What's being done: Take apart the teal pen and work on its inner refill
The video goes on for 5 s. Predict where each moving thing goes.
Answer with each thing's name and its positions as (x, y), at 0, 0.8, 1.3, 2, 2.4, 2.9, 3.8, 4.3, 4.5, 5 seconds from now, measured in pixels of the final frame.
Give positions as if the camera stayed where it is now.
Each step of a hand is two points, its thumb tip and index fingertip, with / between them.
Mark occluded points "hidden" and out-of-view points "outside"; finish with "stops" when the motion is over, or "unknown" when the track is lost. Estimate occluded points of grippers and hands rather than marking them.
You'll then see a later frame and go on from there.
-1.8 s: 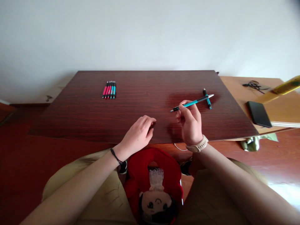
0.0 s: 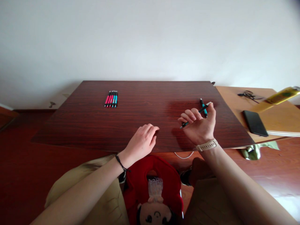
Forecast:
teal pen: (196, 115) (189, 119) (175, 124) (175, 126) (171, 122) (168, 119) (164, 116) (165, 116) (164, 117) (161, 118)
left hand: (154, 136)/(159, 132) (155, 136)/(159, 132) (161, 132)/(161, 136) (168, 139)/(163, 136) (163, 130)/(160, 132) (155, 121)/(154, 130) (151, 109)/(146, 126) (155, 116)/(154, 116) (155, 117)/(154, 118) (154, 117)/(151, 117)
right hand: (216, 97)/(202, 120) (196, 107)/(197, 114) (187, 102)/(188, 122) (181, 107)/(186, 121) (181, 105)/(184, 119) (175, 108)/(168, 117) (176, 112)/(173, 118) (176, 113)/(174, 117) (175, 113)/(174, 117) (171, 116)/(170, 118)

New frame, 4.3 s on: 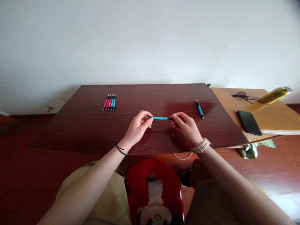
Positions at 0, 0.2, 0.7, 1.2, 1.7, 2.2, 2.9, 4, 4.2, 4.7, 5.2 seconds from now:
teal pen: (162, 118) (161, 119) (158, 120) (154, 122) (155, 121) (156, 122) (156, 125) (149, 122) (149, 122) (149, 120) (148, 119)
left hand: (153, 119)/(152, 118) (153, 120)/(152, 120) (152, 120)/(149, 120) (147, 115)/(145, 130) (147, 117)/(149, 122) (152, 123)/(152, 123) (155, 127)/(154, 129) (147, 126)/(148, 129) (147, 126)/(148, 128) stops
right hand: (173, 115)/(172, 119) (172, 116)/(171, 119) (168, 118)/(168, 120) (164, 122)/(162, 120) (166, 121)/(163, 119) (163, 122)/(163, 121) (162, 124)/(162, 124) (166, 117)/(168, 117) (165, 118)/(167, 118) (163, 120)/(161, 116) (165, 119)/(165, 112)

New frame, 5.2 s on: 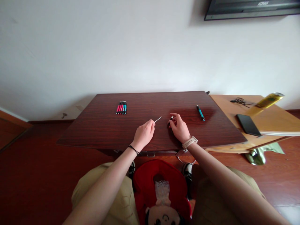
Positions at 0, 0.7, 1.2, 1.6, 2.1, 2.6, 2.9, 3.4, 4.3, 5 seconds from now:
black pen grip section: (171, 119) (170, 121) (173, 124) (170, 121) (165, 127) (167, 124) (167, 124) (167, 126) stops
right hand: (170, 121)/(170, 115) (170, 120)/(169, 119) (173, 121)/(172, 120) (170, 123)/(167, 121) (164, 129)/(157, 122) (167, 126)/(161, 119) (167, 126)/(162, 120) (166, 127)/(161, 122) stops

